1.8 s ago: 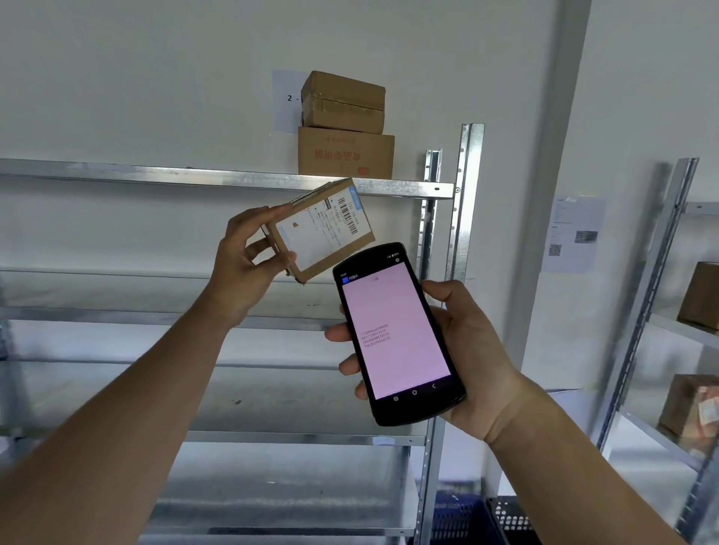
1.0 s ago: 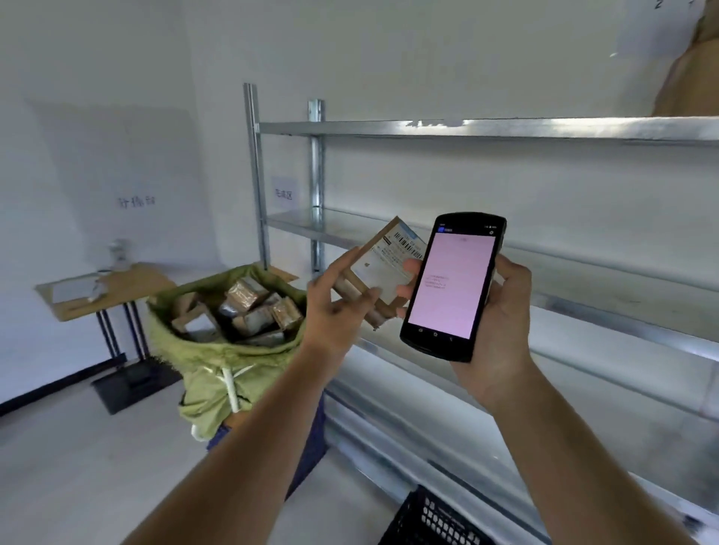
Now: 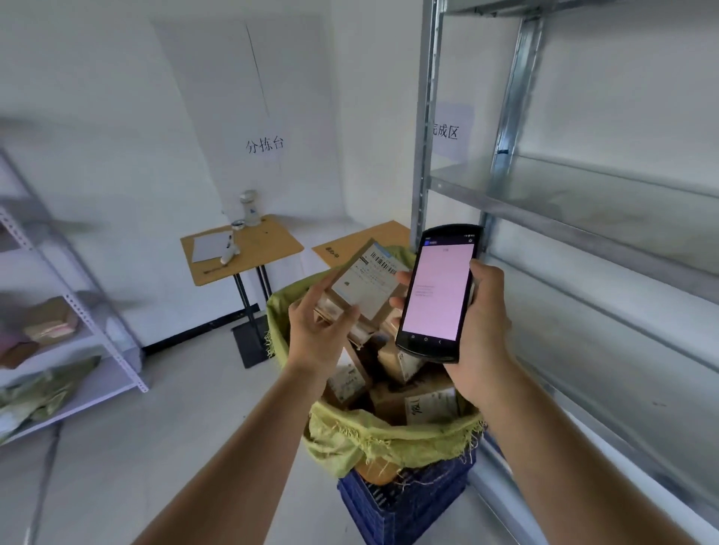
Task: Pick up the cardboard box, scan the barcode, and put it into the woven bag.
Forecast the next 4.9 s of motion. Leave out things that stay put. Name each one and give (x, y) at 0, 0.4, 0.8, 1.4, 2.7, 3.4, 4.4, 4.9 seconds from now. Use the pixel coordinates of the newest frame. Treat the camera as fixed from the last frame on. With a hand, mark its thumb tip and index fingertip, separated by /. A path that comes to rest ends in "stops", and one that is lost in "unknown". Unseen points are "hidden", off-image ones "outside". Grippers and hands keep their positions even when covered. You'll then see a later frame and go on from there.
handheld barcode scanner: (438, 293) (362, 243) (363, 242) (389, 264) hidden hidden hidden outside
cardboard box with blue-and-white label: (362, 288) (330, 249) (345, 259) (369, 268) hidden hidden hidden hidden
left hand: (364, 303)/(338, 268) (327, 263)/(318, 238) (342, 267)/(342, 248) (365, 238)/(381, 240) outside unknown
right hand: (465, 262)/(423, 260) (373, 221)/(356, 225) (371, 224)/(365, 230) (406, 252)/(389, 251) unknown

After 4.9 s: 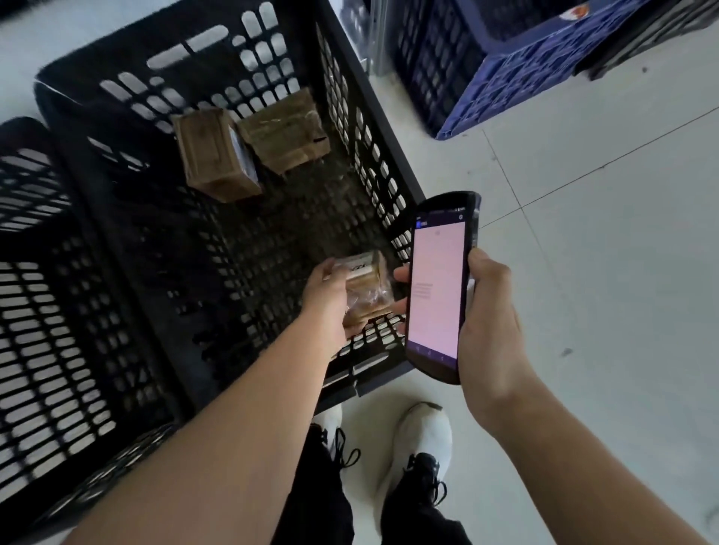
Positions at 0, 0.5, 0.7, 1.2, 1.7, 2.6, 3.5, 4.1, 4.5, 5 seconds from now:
small cardboard box with handwritten numbers: (364, 287) (228, 264) hidden hidden hidden hidden hidden hidden hidden hidden
left hand: (344, 266)/(342, 259) (183, 245)/(140, 186) unknown

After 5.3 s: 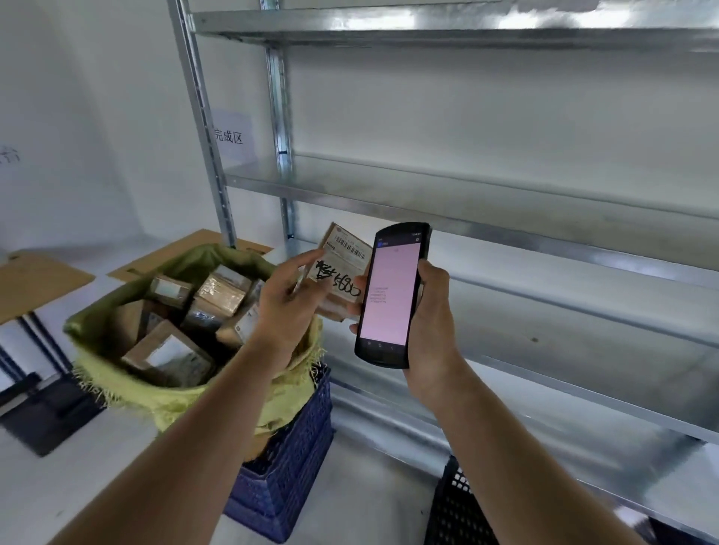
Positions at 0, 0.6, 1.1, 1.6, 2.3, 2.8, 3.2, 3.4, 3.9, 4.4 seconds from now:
handheld barcode scanner: (392, 294) (280, 249) (277, 251) (292, 265) (463, 442) outside outside outside outside outside
small cardboard box with handwritten numbers: (338, 271) (264, 265) (278, 293) (273, 284) (273, 284) hidden hidden hidden hidden hidden
left hand: (326, 290)/(324, 259) (255, 248)/(249, 236) (264, 261)/(266, 258) (284, 236)/(298, 243) (443, 360)/(460, 372) (646, 520)/(654, 533) (683, 520)/(687, 533) (700, 529)/(692, 537) outside outside
right hand: (411, 262)/(373, 272) (287, 227)/(270, 240) (285, 234)/(275, 246) (307, 252)/(289, 258) (496, 437)/(464, 419) outside outside outside outside outside

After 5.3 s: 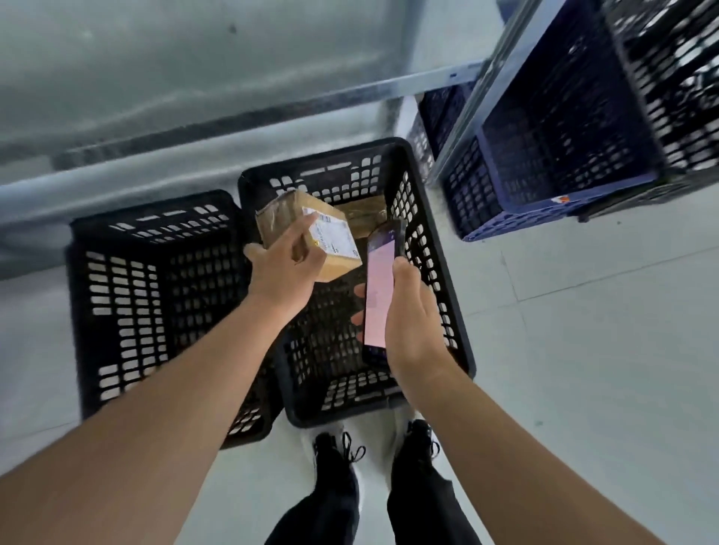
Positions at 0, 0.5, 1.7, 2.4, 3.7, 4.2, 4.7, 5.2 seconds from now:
cardboard box with white label: (308, 234) (111, 168) hidden hidden hidden hidden hidden hidden

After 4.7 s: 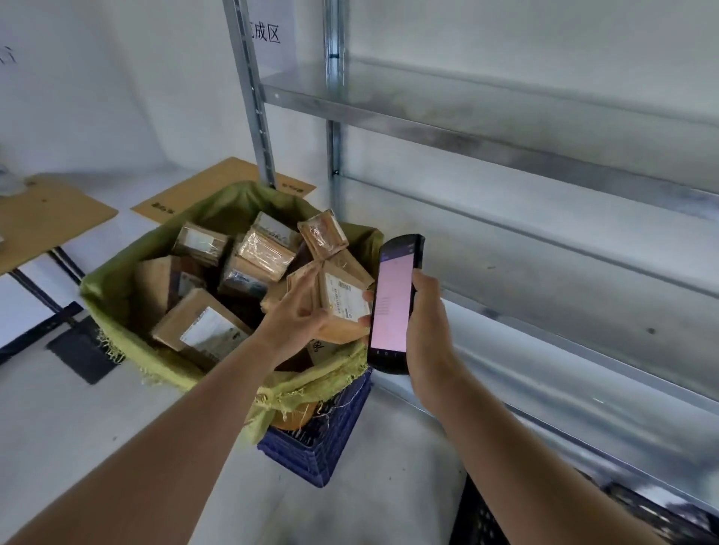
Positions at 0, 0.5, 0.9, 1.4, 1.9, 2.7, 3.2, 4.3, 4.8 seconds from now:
handheld barcode scanner: (394, 303) (358, 296) (365, 291) (453, 358) outside outside outside outside outside
cardboard box with white label: (330, 301) (307, 287) (302, 288) (302, 293) hidden hidden hidden hidden hidden
left hand: (328, 312)/(317, 264) (299, 276)/(280, 245) (301, 256)/(282, 233) (416, 269)/(424, 259) outside/(696, 501) outside outside outside outside
right hand: (410, 276)/(374, 283) (369, 270)/(349, 279) (378, 264)/(353, 278) (482, 336)/(452, 327) outside outside outside outside outside

